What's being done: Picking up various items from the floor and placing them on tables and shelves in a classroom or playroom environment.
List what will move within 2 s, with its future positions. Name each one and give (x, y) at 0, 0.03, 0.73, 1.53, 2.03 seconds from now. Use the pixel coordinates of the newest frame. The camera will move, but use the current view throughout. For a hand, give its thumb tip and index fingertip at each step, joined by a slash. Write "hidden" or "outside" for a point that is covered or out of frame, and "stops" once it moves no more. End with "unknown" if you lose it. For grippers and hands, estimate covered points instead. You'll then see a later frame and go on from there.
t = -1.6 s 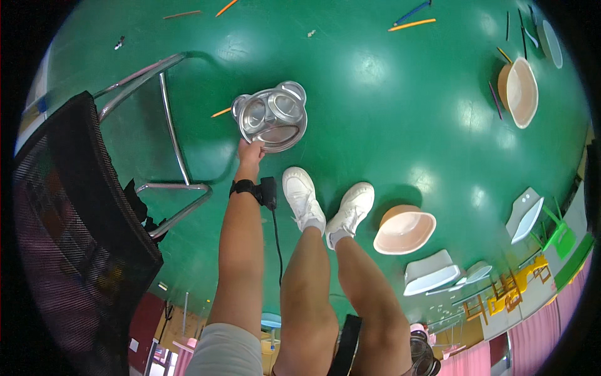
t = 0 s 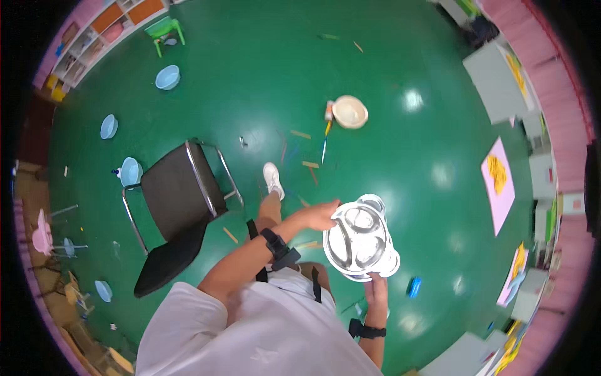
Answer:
bear-shaped steel divided tray: (360, 240) (359, 227) (321, 47) outside outside
left hand: (333, 224)/(339, 210) (333, 214)/(341, 200) (297, 43)/(302, 36) outside outside
right hand: (368, 273)/(373, 259) (370, 260)/(375, 247) (345, 58)/(342, 57) outside outside

